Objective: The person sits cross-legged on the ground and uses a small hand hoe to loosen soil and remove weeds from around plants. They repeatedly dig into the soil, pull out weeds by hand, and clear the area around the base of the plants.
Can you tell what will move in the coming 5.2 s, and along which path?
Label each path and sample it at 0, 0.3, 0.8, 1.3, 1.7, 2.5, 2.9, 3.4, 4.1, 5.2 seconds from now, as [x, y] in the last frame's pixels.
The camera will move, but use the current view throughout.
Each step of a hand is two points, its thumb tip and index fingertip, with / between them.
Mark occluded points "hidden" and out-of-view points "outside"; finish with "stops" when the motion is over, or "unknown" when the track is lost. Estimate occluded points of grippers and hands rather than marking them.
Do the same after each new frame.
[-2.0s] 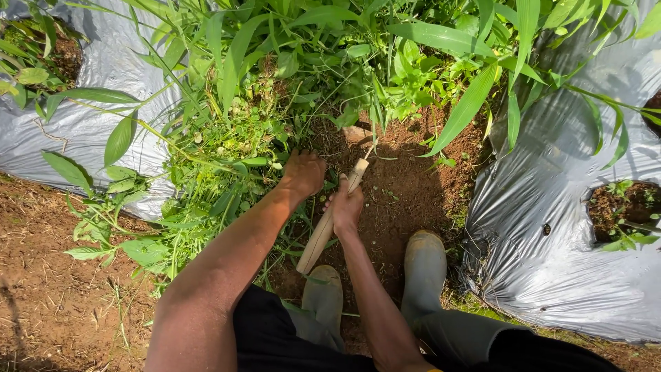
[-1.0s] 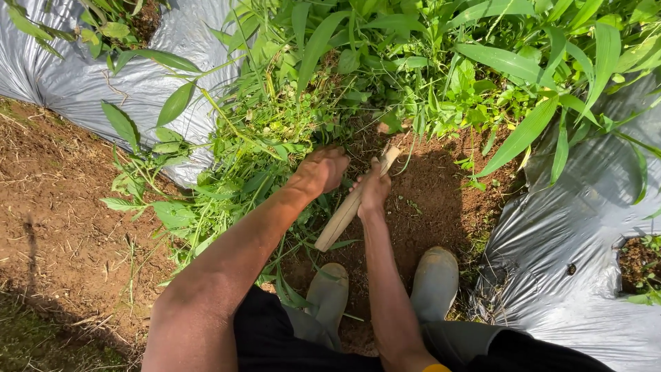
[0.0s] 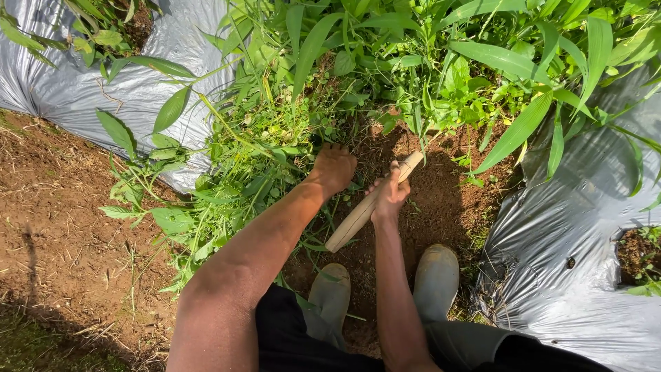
small hand hoe with wooden handle: [389, 184] [351, 194] [363, 201] [366, 194] [426, 201] [506, 162] [483, 172] [448, 178] [476, 183] [451, 179]
left hand: [343, 172]/[341, 172] [333, 168]/[332, 162] [344, 169]/[344, 161] [365, 164]/[360, 165] [420, 174]/[414, 177] [408, 114]/[411, 102] [444, 133]/[428, 127] [441, 144]/[425, 135] [423, 151]/[413, 156] [426, 149]/[418, 151]
right hand: [394, 167]/[387, 173] [353, 177]/[345, 185] [364, 183]/[356, 192] [371, 183]/[365, 186] [436, 189]/[423, 192] [522, 150]/[502, 154] [491, 159]/[476, 166] [465, 172]/[455, 179] [478, 177]/[460, 179] [456, 165]/[444, 179]

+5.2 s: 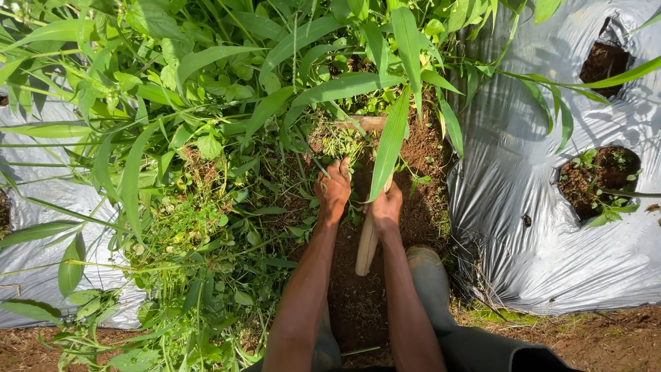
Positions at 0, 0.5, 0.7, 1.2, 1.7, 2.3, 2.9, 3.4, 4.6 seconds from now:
small hand hoe with wooden handle: [379, 188] [382, 193] [370, 208] [383, 200] [390, 196] [355, 205] [348, 210] [322, 216] [419, 177]
clump of small green weeds: [340, 145] [337, 146] [340, 158] [341, 154] [337, 154] [337, 163] [334, 169] [260, 166] hidden
left hand: [346, 167]/[342, 170] [340, 171]/[344, 182] [341, 177]/[339, 185] [342, 174]/[337, 181] [343, 171]/[339, 176] [341, 173]/[338, 178] [338, 184]/[335, 189] [267, 182]/[256, 179] [344, 155]/[343, 154]
right hand: [376, 175]/[374, 190] [383, 188]/[374, 194] [366, 195]/[360, 210] [385, 187]/[375, 197] [394, 178]/[382, 189] [360, 186]/[354, 199] [352, 198]/[344, 209] [319, 205]/[315, 218] [424, 163]/[414, 172]

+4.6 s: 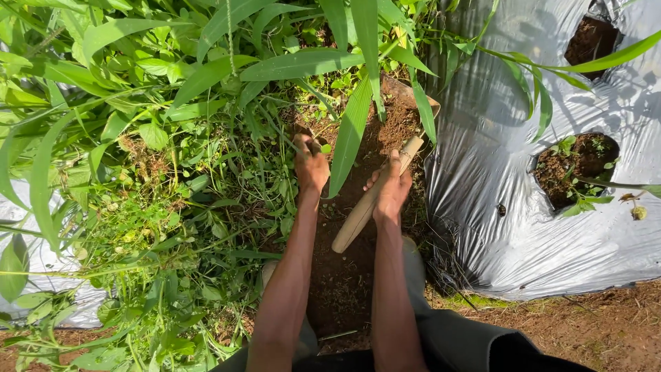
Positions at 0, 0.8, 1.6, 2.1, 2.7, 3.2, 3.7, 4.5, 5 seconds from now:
small hand hoe with wooden handle: [391, 169] [294, 195] [368, 166] [328, 155] [329, 160] [336, 177] [350, 154] [342, 168] [336, 171]
left hand: [314, 144]/[315, 144] [275, 146]/[263, 137] [268, 163]/[271, 162] [248, 127]/[252, 100] [271, 122]/[279, 105] [328, 179]/[332, 172] [301, 136]/[299, 126] [288, 155]/[288, 146] [286, 152]/[283, 159]
right hand: [396, 155]/[387, 164] [295, 190]/[288, 197] [375, 150]/[366, 158] [322, 142]/[319, 153] [319, 149]/[323, 161] [325, 165]/[328, 178] [351, 138]/[348, 146] [340, 155]/[334, 168] [327, 159]/[329, 171]

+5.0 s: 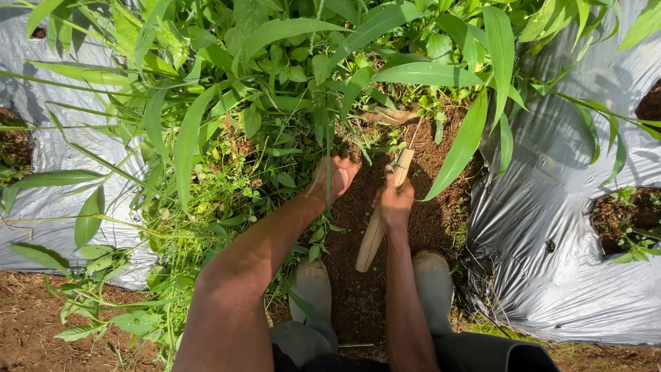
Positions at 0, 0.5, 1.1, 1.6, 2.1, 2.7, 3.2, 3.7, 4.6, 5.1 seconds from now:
small hand hoe with wooden handle: [395, 181] [389, 189] [402, 186] [402, 211] [368, 209] [371, 207] [343, 218] [398, 219] [351, 209] [443, 203]
left hand: [340, 156]/[335, 162] [346, 164]/[353, 161] [344, 160]/[357, 122] [335, 156]/[348, 151] [331, 176]/[333, 161] [317, 181]/[314, 193] [321, 159]/[326, 134] [349, 177]/[353, 168] [310, 152]/[320, 133] [370, 153]/[366, 150]
right hand: [390, 168]/[386, 180] [384, 180]/[387, 189] [396, 174]/[391, 178] [401, 195]/[398, 202] [368, 198]/[363, 207] [365, 191]/[360, 204] [339, 210]/[334, 215] [391, 242]/[408, 219] [344, 198]/[342, 208] [453, 187]/[441, 191]

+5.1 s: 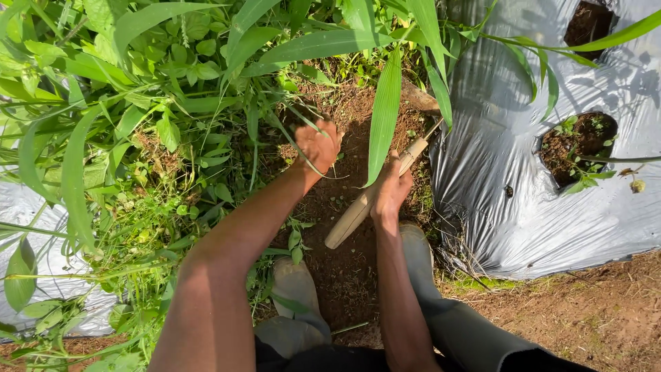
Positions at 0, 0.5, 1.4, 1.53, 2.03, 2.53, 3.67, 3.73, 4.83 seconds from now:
small hand hoe with wooden handle: [393, 170] [384, 157] [409, 146] [391, 137] [383, 148] [362, 162] [384, 133] [392, 131] [385, 149]
left hand: [313, 135]/[308, 133] [291, 168]/[283, 178] [374, 102]/[388, 68] [357, 78]/[370, 63] [338, 107]/[338, 120] [330, 125]/[340, 107] [330, 124]/[327, 125] [328, 124]/[326, 123] [341, 100]/[332, 92]
right hand: [399, 153]/[390, 159] [385, 136]/[378, 149] [405, 128]/[399, 130] [395, 123]/[389, 131] [379, 133]/[374, 138] [361, 156]/[363, 157] [381, 124]/[380, 130] [389, 119]/[387, 123] [375, 139]/[375, 148]

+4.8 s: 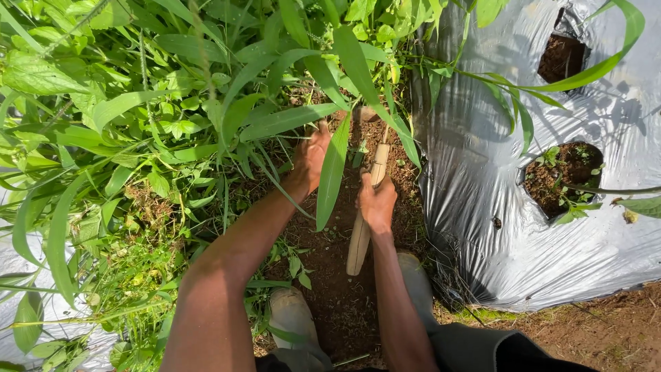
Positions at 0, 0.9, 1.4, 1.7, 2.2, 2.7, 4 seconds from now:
small hand hoe with wooden handle: [375, 181] [368, 179] [345, 225] [372, 192] [340, 222] [396, 221] [319, 205]
left hand: [331, 134]/[324, 125] [314, 158]/[312, 168] [248, 156]/[249, 147] [249, 184]/[247, 163] [290, 176]/[287, 169] [302, 179]/[309, 171] [248, 181]/[248, 150]
right hand: [364, 172]/[365, 179] [374, 182]/[371, 177] [344, 211]/[343, 211] [381, 182]/[380, 172] [339, 226]/[337, 216] [403, 207]/[391, 210] [316, 186]/[313, 195]

